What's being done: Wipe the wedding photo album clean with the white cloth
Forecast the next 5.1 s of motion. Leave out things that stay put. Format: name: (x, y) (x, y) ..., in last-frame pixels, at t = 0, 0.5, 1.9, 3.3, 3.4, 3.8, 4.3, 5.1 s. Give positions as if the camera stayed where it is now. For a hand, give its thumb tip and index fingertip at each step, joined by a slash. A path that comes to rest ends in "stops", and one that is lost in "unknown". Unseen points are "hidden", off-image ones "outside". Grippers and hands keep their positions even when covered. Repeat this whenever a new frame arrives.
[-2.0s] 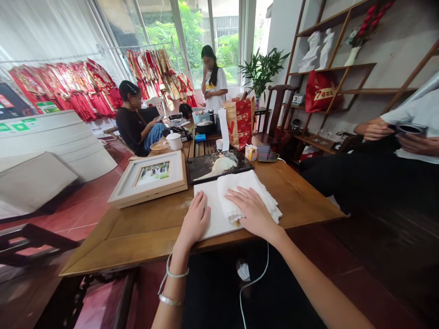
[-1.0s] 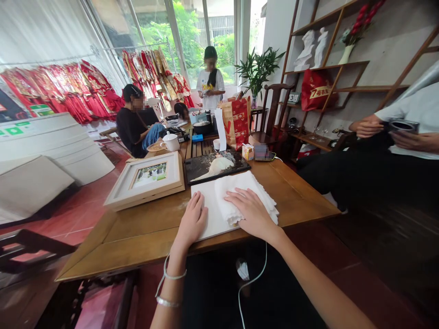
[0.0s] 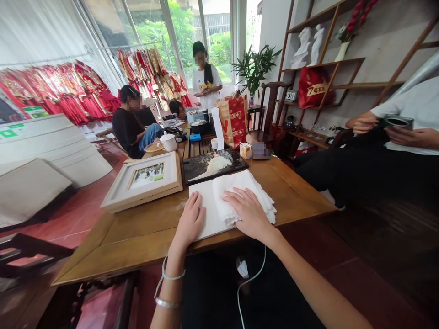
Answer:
folded white cloth: (242, 197) (242, 197) (242, 198) (242, 198) (242, 198) (242, 198) (243, 200) (247, 207)
right hand: (242, 219)/(223, 201) (242, 219)/(222, 201) (242, 220)/(223, 201) (241, 219)/(223, 201) (241, 220)/(223, 201) (241, 220)/(223, 201) (244, 223)/(223, 205) (254, 232)/(228, 213)

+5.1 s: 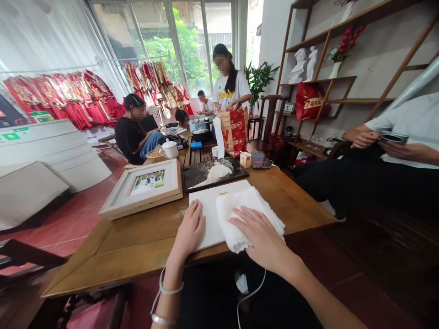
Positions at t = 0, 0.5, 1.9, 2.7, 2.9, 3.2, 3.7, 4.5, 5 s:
folded white cloth: (248, 217) (246, 195) (235, 210) (231, 230) (224, 211) (228, 233) (222, 198) (233, 226) (227, 195)
right hand: (254, 244)/(229, 223) (241, 210)/(229, 196) (235, 233)/(217, 215) (225, 258)/(209, 231) (215, 232)/(206, 211) (217, 259)/(206, 231) (214, 217)/(204, 202) (236, 253)/(212, 230) (223, 210)/(211, 196)

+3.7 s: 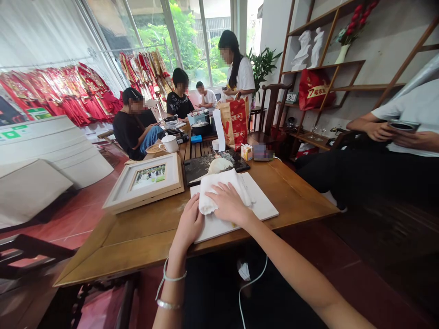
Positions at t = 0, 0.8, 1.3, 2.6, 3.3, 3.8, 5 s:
folded white cloth: (224, 191) (234, 218) (228, 188) (250, 206) (251, 180) (269, 210) (270, 200)
right hand: (215, 209)/(205, 195) (238, 244)/(214, 222) (224, 203)/(212, 190) (251, 231)/(228, 208) (246, 195)/(234, 180) (280, 236)/(248, 213) (274, 223)/(249, 201)

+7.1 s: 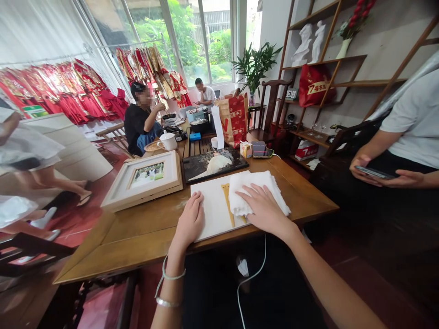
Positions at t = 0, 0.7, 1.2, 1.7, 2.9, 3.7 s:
folded white cloth: (257, 194) (260, 211) (245, 189) (246, 194) (240, 197) (239, 202)
right hand: (253, 214)/(237, 193) (257, 235)/(236, 210) (236, 204)/(226, 187) (237, 214)/(225, 194) (231, 218)/(221, 197) (231, 222)/(220, 201)

